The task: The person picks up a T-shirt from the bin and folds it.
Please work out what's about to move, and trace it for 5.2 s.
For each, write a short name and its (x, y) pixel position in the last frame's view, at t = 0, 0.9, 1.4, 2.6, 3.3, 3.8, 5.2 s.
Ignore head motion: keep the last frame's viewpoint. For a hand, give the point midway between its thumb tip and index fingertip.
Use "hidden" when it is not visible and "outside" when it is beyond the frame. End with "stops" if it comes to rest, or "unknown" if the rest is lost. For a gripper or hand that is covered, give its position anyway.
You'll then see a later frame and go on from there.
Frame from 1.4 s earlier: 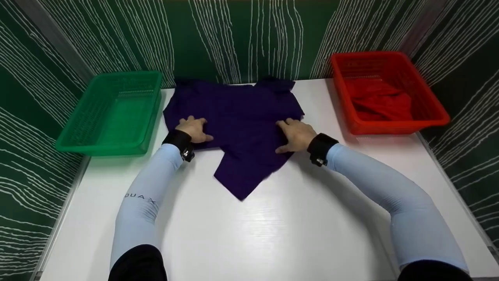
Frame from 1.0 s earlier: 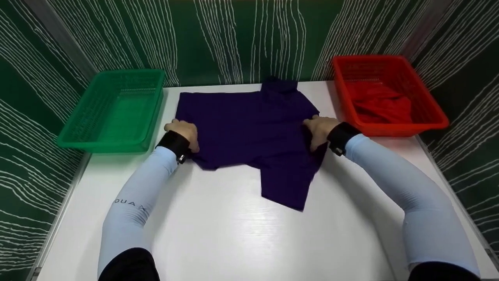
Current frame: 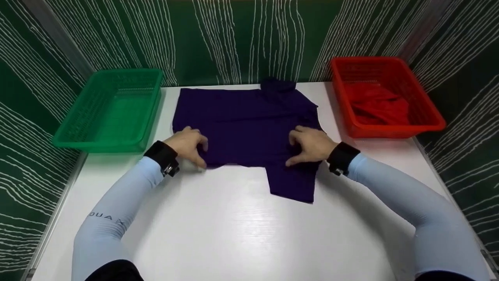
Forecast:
left hand: (215, 157) (181, 159) (179, 158) (185, 151) (186, 121) (188, 132) (261, 150)
right hand: (301, 151) (308, 195) (314, 177) (319, 144) (311, 97) (318, 121) (261, 149)

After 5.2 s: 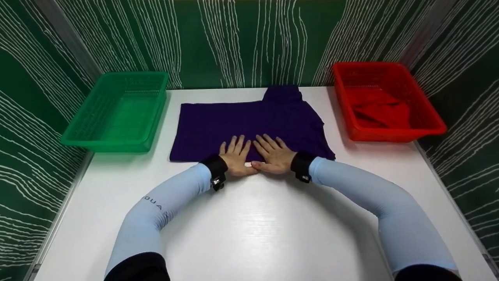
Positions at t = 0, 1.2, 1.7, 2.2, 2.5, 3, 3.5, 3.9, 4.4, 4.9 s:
purple T-shirt: (253, 128) (254, 138) (254, 139) (257, 146) (258, 153) (260, 154) (259, 154) (258, 155) (257, 155) (258, 145)
left hand: (264, 152) (216, 152) (240, 144) (239, 153) (240, 165) (218, 123) (210, 123) (210, 125) (212, 120) (208, 109)
right hand: (264, 150) (320, 150) (298, 139) (314, 150) (318, 154) (322, 104) (317, 110) (312, 109) (314, 110) (315, 90)

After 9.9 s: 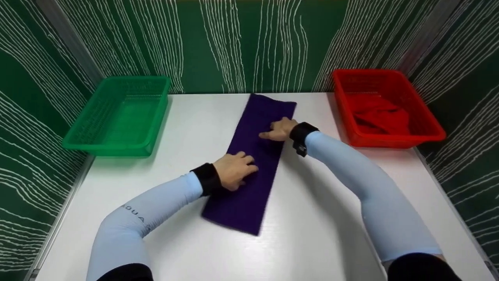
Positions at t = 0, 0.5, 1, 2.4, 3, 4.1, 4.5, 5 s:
purple T-shirt: (256, 158) (263, 150) (264, 149) (262, 150) (261, 137) (260, 127) stops
left hand: (260, 175) (279, 172) (275, 168) (263, 202) (261, 152) (252, 121) (248, 132) (269, 141)
right hand: (277, 129) (271, 125) (270, 121) (302, 200) (295, 153) (286, 122) (289, 122) (269, 136)

